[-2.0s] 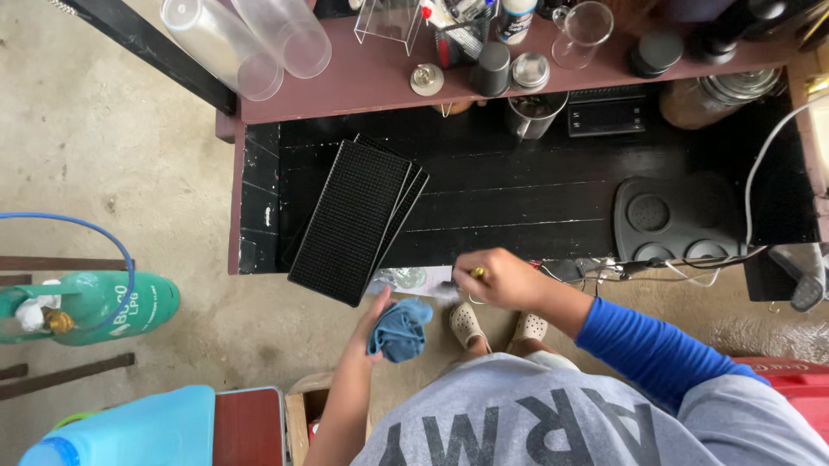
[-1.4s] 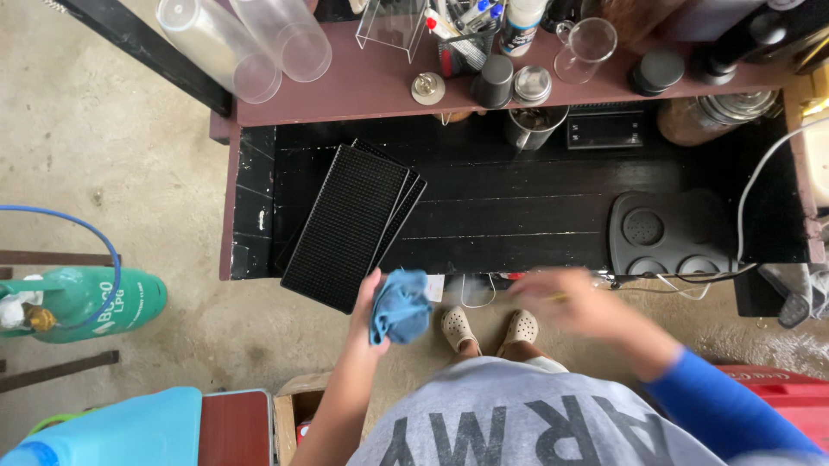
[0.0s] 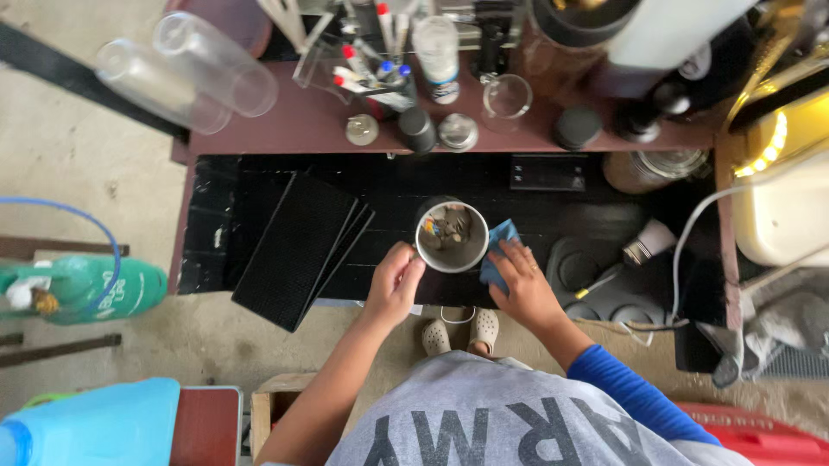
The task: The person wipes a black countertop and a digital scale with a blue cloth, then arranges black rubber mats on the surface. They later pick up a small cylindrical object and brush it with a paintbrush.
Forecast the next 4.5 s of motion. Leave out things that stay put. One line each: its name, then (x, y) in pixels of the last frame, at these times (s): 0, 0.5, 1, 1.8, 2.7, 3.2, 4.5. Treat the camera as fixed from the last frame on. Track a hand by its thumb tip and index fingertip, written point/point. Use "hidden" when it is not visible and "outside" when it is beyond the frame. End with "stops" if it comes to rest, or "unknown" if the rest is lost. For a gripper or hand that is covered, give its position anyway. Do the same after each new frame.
blue cloth: (499, 252) (479, 206) (476, 252) (422, 301) (540, 326) (551, 194) (430, 202)
steel mug with coins: (451, 236) (402, 221) (306, 127) (324, 64) stops
black digital scale: (548, 172) (548, 172) (548, 172) (548, 172) (515, 164) (452, 232) (378, 253)
left hand: (419, 262)/(417, 267) (368, 256)/(369, 258) (278, 161)/(285, 176) (433, 229)/(427, 223) (535, 183)/(483, 136) (447, 280)/(413, 205) (383, 314)/(345, 239)
right hand: (495, 285)/(493, 255) (459, 239)/(468, 203) (456, 284)/(462, 264) (374, 323)/(361, 305) (567, 320)/(567, 306) (554, 200)/(572, 179) (429, 241)/(422, 211)

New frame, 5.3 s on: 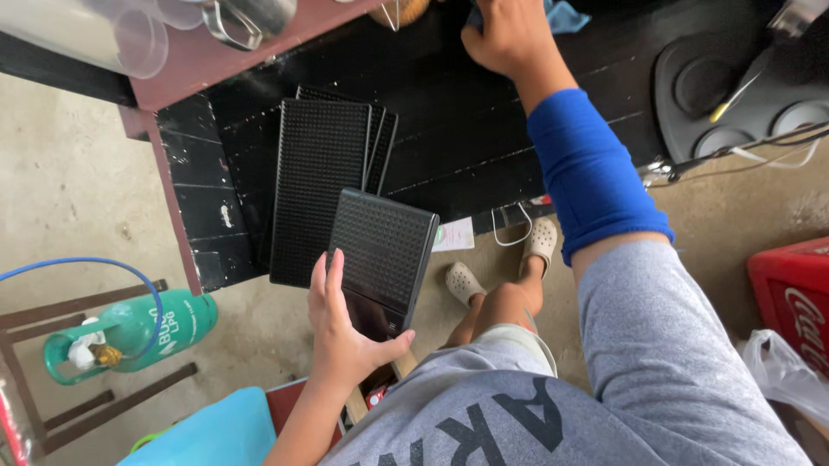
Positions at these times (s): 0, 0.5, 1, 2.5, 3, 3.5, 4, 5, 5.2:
blue cloth: hidden hidden (548, 13) (629, 322) (615, 234) (615, 234) (615, 234) (584, 109) (533, 105)
black digital scale: (378, 263) (380, 263) (382, 262) (484, 209) (468, 243) (468, 243) (468, 243) (482, 262) (473, 294)
clip-lid glass jar of brown sugar: (398, 12) (398, 12) (398, 12) (398, 12) (415, 71) (429, 115) (583, 125) (690, 114) (690, 114)
small glass cup with wooden handle: (424, 24) (424, 24) (424, 24) hidden hidden hidden (714, 77) (784, 108) (784, 108)
left hand: (408, 334)/(334, 253) (409, 332)/(337, 250) (408, 330)/(334, 250) (510, 287)/(455, 215) (450, 181)/(394, 152) (423, 112)/(414, 116) (556, 159)/(541, 147) (511, 309)/(454, 236) (498, 344)/(441, 274)

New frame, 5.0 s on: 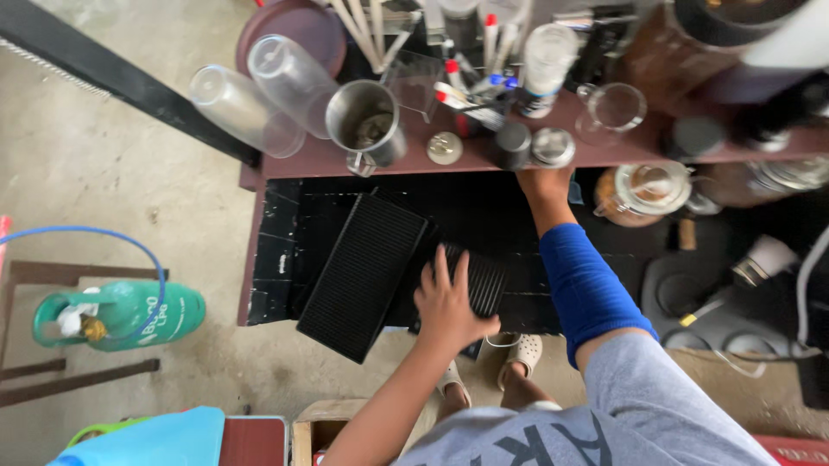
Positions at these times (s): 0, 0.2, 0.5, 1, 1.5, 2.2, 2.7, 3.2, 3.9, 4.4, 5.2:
blue cloth: (574, 192) (541, 179) (501, 181) (569, 220) (478, 188) (553, 190) (491, 193) (483, 202) (536, 314) (543, 241) (543, 241)
black digital scale: (471, 290) (458, 315) (452, 308) (452, 311) (453, 314) (454, 314) (456, 312) (457, 313) (453, 321) (452, 324) (408, 344)
left hand: (492, 324)/(464, 253) (475, 351)/(446, 280) (471, 334)/(442, 271) (467, 345)/(442, 278) (461, 351)/(440, 283) (464, 356)/(444, 285) (466, 355)/(447, 282) (466, 354)/(446, 282) (463, 364)/(445, 289) (460, 374)/(446, 297) (471, 376)/(455, 303)
right hand: (519, 153)/(536, 132) (473, 157)/(481, 137) (441, 188)/(443, 170) (513, 202)/(520, 172) (406, 197)/(409, 164) (568, 141)/(597, 120) (432, 186)/(431, 161) (473, 173)/(475, 155) (524, 340)/(515, 308) (382, 204)/(399, 162) (296, 200)/(324, 156)

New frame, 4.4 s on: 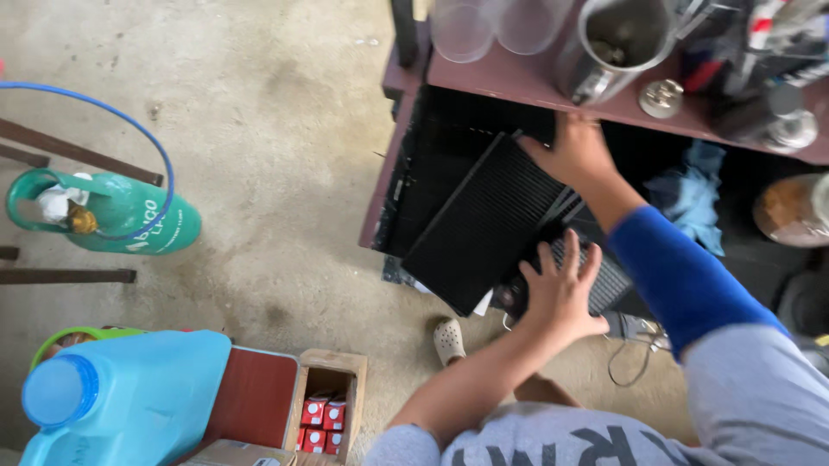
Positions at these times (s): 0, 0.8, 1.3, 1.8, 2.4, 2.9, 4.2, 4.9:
blue cloth: (690, 197) (690, 197) (690, 197) (690, 197) (690, 197) (690, 197) (526, 252) (560, 204)
black digital scale: (583, 278) (521, 295) (524, 307) (595, 290) (623, 278) (631, 274) (586, 291) (586, 291)
clip-lid glass jar of brown sugar: (794, 210) (794, 210) (794, 210) (794, 210) (794, 210) (794, 210) (650, 197) (627, 195)
dark cylindrical tumbler: hidden (455, 97) (450, 203) (807, 294) outside outside hidden hidden
left hand: (599, 326)/(594, 247) (612, 329)/(594, 256) (621, 334)/(594, 261) (623, 327)/(613, 254) (664, 312)/(667, 241) (686, 297)/(668, 230) (519, 260)/(507, 244) (521, 252)/(495, 206)
right hand: (529, 144)/(559, 99) (434, 126)/(472, 82) (448, 246)/(456, 182) (760, 316)/(825, 283) outside outside (659, 232)/(709, 191) (565, 192)/(581, 176)

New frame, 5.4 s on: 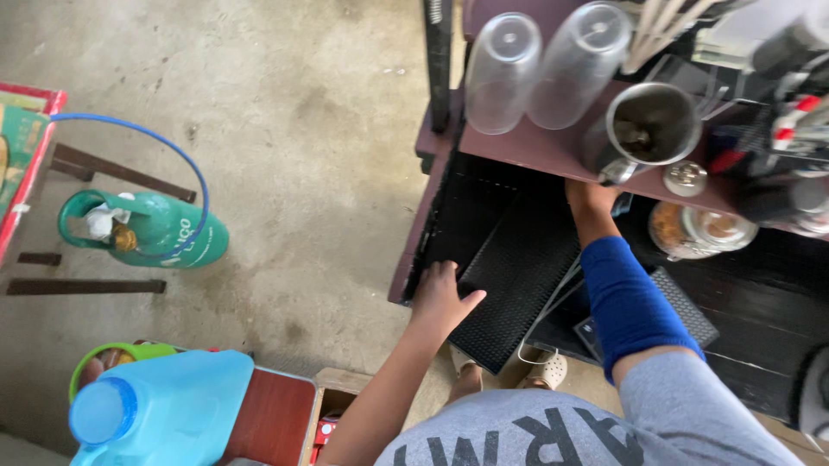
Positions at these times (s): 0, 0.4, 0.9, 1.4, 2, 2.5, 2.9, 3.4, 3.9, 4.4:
blue cloth: (622, 203) (538, 176) (458, 182) (460, 269) (442, 278) (458, 291) (458, 291) (458, 291) (453, 281) (661, 211)
clip-lid glass jar of brown sugar: (701, 229) (701, 229) (701, 229) (701, 229) (701, 229) (642, 216) (485, 185) (458, 164) (468, 155) (468, 155)
black rubber mat: (516, 278) (498, 292) (428, 325) (310, 425) (351, 425) (369, 422) (369, 422) (345, 428) (348, 421) (456, 356)
black rubber mat: (560, 287) (512, 303) (437, 329) (331, 401) (356, 431) (377, 430) (376, 430) (350, 435) (359, 432) (499, 378)
black rubber mat: (569, 294) (519, 310) (443, 334) (342, 392) (358, 432) (378, 432) (378, 431) (352, 436) (361, 434) (487, 369)
left hand: (482, 294)/(451, 264) (476, 292)/(449, 267) (391, 388)/(373, 372) (307, 450)/(283, 441) (351, 448)/(343, 429) (367, 449)/(348, 435) (359, 465)/(345, 442) outside/(329, 457) outside/(325, 445) (464, 398)/(430, 381)
right hand: (570, 152)/(600, 139) (482, 144)/(501, 125) (456, 208)/(448, 175) (493, 307)/(467, 287) (464, 308)/(452, 275) (626, 231)/(688, 199) (471, 204)/(503, 169) (446, 155)/(464, 137) (449, 317)/(431, 281) (667, 240)/(651, 217)

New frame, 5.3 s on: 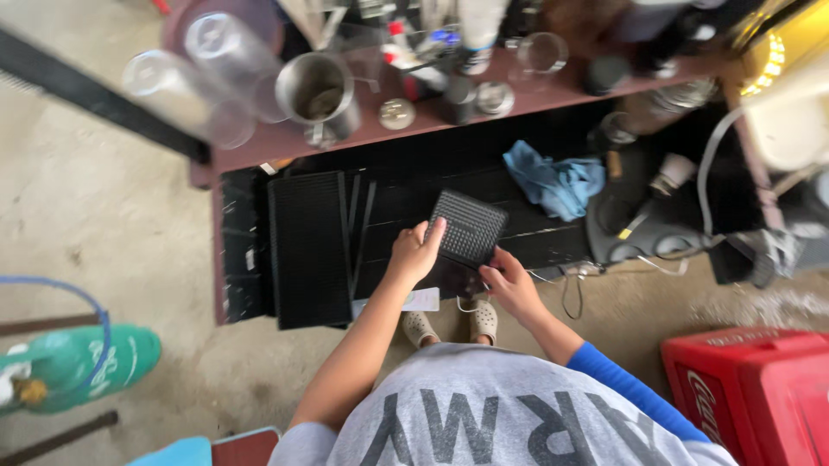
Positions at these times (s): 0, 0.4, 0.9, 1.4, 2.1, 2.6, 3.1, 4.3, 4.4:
black digital scale: (461, 241) (525, 208) (540, 198) stops
black rubber mat: (310, 249) (310, 249) (302, 233) (301, 241) (315, 238) (404, 238) (361, 210) (281, 213) (283, 210)
black rubber mat: (350, 233) (350, 233) (350, 233) (330, 203) (309, 242) (360, 251) stops
black rubber mat: (365, 236) (365, 236) (365, 236) (352, 204) (344, 240) (330, 246) (444, 185) stops
left hand: (444, 221)/(426, 221) (511, 208)/(502, 221) (335, 251)/(282, 226) (289, 257)/(259, 241) (275, 253)/(269, 238) (292, 260)/(274, 240) (290, 228)/(300, 216) (271, 295)/(274, 295) (271, 292)/(275, 292)
right hand: (490, 269)/(497, 248) (563, 215)/(559, 212) (494, 265)/(493, 245) (341, 257)/(347, 245) (348, 242)/(361, 229) (427, 238)/(432, 229) (361, 230)/(365, 210) (312, 215)/(318, 200) (310, 212)/(316, 195)

